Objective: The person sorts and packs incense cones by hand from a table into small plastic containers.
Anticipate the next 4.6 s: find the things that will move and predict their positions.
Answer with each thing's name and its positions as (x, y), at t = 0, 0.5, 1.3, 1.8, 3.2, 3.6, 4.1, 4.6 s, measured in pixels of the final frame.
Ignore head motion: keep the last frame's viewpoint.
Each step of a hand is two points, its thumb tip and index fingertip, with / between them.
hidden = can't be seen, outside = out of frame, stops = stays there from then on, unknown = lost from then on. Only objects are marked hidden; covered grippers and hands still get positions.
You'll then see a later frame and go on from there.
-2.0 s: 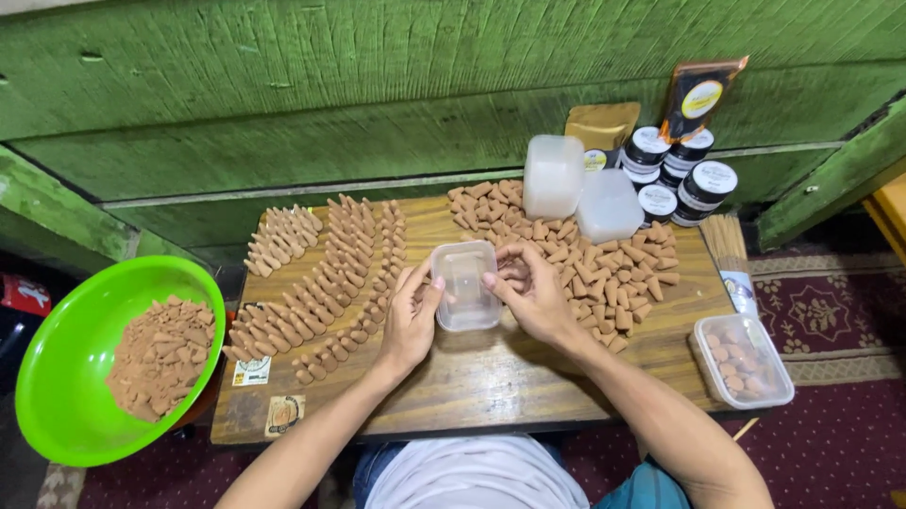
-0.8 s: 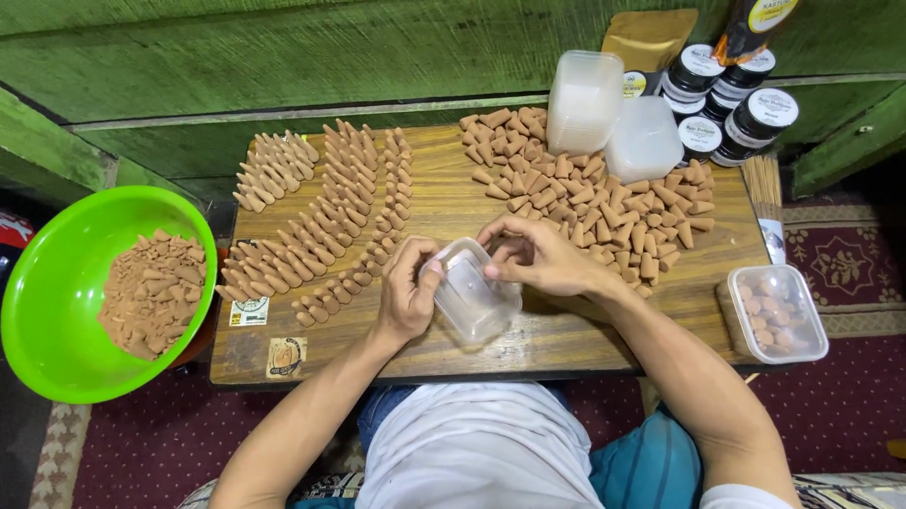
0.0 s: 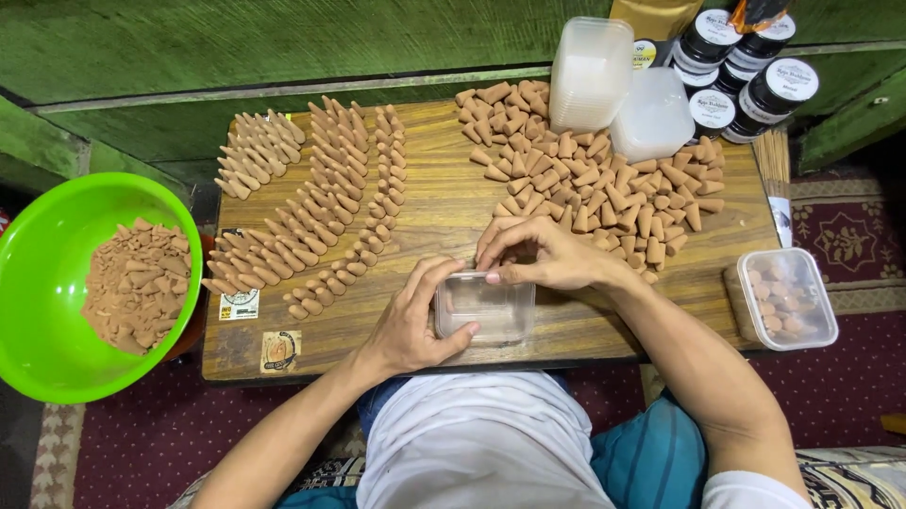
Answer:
brown incense cone: hidden hidden hidden hidden (183, 293) (190, 290) (177, 306) (214, 315)
left hand: (476, 329)/(464, 264) (476, 333)/(466, 267) (471, 323)/(463, 261) (433, 285)/(424, 261) (182, 307)/(175, 285) (188, 301)/(189, 289) (169, 311)/(166, 303) (211, 322)/(207, 310)
right hand: (487, 280)/(477, 271) (486, 281)/(477, 272) (481, 278)/(477, 270) (464, 274)/(458, 258) (220, 292)/(211, 277) (218, 293)/(214, 284) (195, 304)/(192, 295) (249, 312)/(254, 302)

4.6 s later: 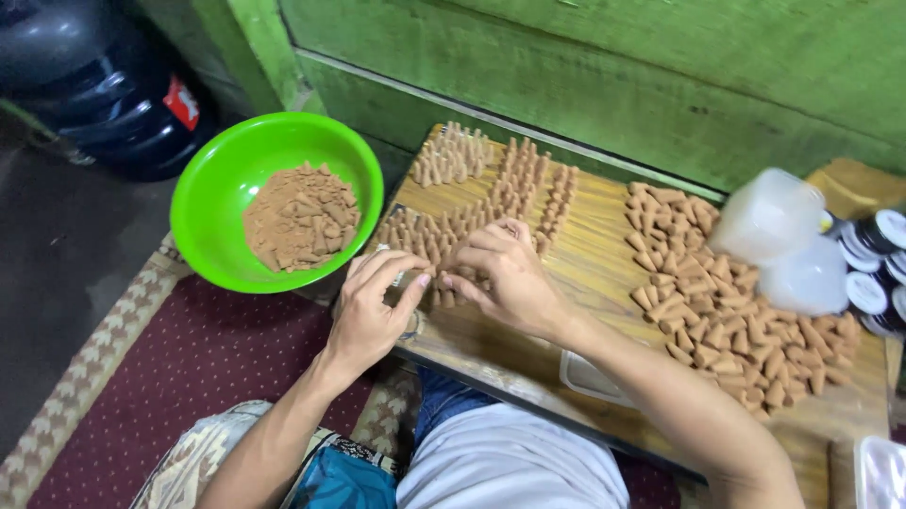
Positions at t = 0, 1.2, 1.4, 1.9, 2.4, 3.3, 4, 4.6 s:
brown incense cone: (430, 273) (598, 339) (593, 339) (589, 335) (591, 334) hidden hidden hidden
left hand: (425, 278)/(429, 267) (599, 346)/(600, 339) (596, 344)/(598, 336) (590, 343)/(597, 333) (586, 345)/(591, 319) (552, 307)/(545, 288) (409, 252)/(407, 243) (376, 243)/(382, 238)
right hand: (448, 283)/(454, 277) (608, 355)/(607, 347) (604, 354)/(604, 344) (603, 351)/(602, 340) (603, 354)/(608, 340) (580, 327)/(586, 314) (435, 281)/(439, 268) (403, 249)/(401, 239)

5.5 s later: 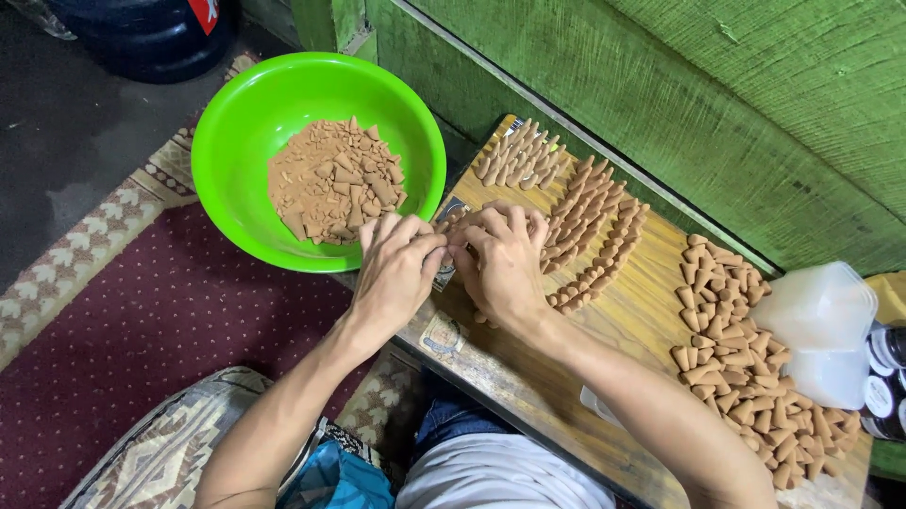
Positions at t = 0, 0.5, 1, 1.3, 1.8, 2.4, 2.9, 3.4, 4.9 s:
brown incense cone: (446, 245) (493, 285) (640, 367) (684, 400) (675, 397) (658, 386) stops
brown incense cone: (456, 243) (504, 285) (647, 370) (687, 403) (674, 398) (666, 392) (661, 388) (657, 385) (664, 389)
left hand: (439, 251)/(441, 247) (490, 290)/(497, 284) (638, 371)/(642, 367) (681, 401)/(682, 402) (675, 400)/(672, 397) (653, 392)/(653, 390) (653, 392)/(653, 390) (649, 395)/(657, 382) (641, 396)/(659, 389)
right hand: (457, 251)/(459, 252) (502, 288)/(504, 290) (647, 375)/(650, 375) (686, 407)/(690, 408) (676, 404)/(679, 403) (666, 400)/(668, 398) (656, 401)/(666, 395) (657, 400)/(670, 393) (662, 396)/(672, 389)

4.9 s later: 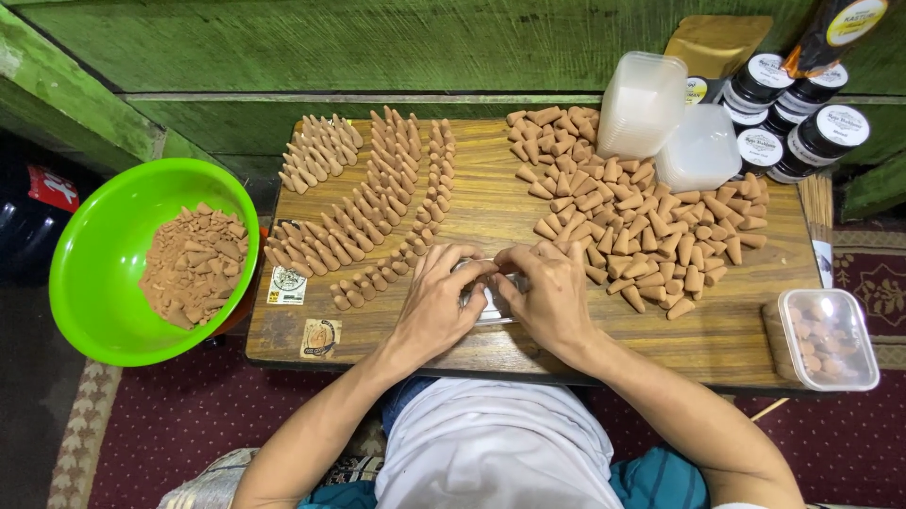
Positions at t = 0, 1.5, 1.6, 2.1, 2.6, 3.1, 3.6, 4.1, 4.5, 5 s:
left hand: (479, 290)/(493, 275) (464, 281)/(480, 256) (460, 280)/(477, 260) (460, 282)/(475, 270) (461, 285)/(479, 274) (464, 287)/(477, 275) (478, 301)/(490, 251) (484, 291)/(496, 268) (481, 288)/(492, 272) (468, 287)/(481, 252)
right hand: (501, 279)/(500, 268) (501, 291)/(502, 264) (500, 288)/(503, 268) (490, 287)/(493, 270) (488, 302)/(490, 255) (487, 300)/(491, 274) (500, 304)/(498, 277) (505, 297)/(502, 276) (501, 296)/(497, 276) (498, 304)/(495, 275)

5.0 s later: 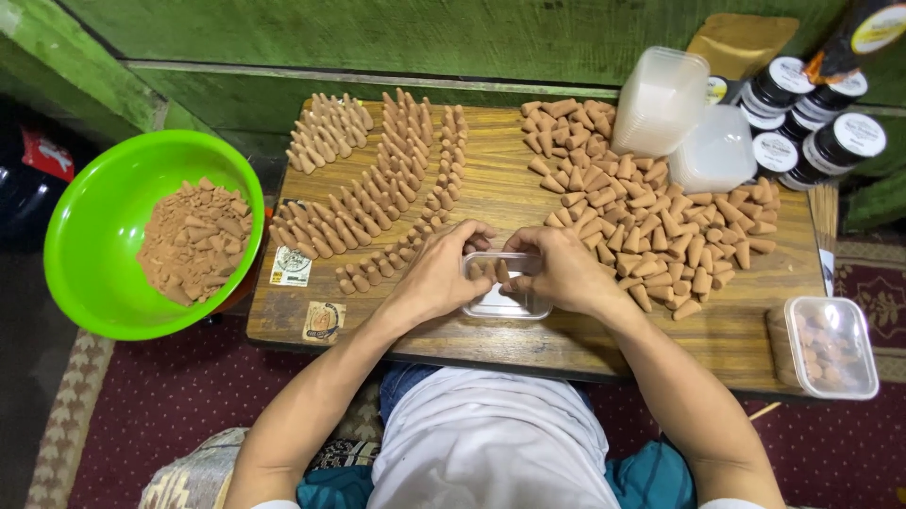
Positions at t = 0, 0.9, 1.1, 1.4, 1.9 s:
left hand: (481, 276)/(495, 241) (287, 260)/(273, 247) (281, 256)/(271, 246) stops
right hand: (509, 294)/(507, 266) (332, 250)/(322, 236) (312, 244)/(303, 239) (307, 246)/(307, 241) (296, 238)/(292, 233)

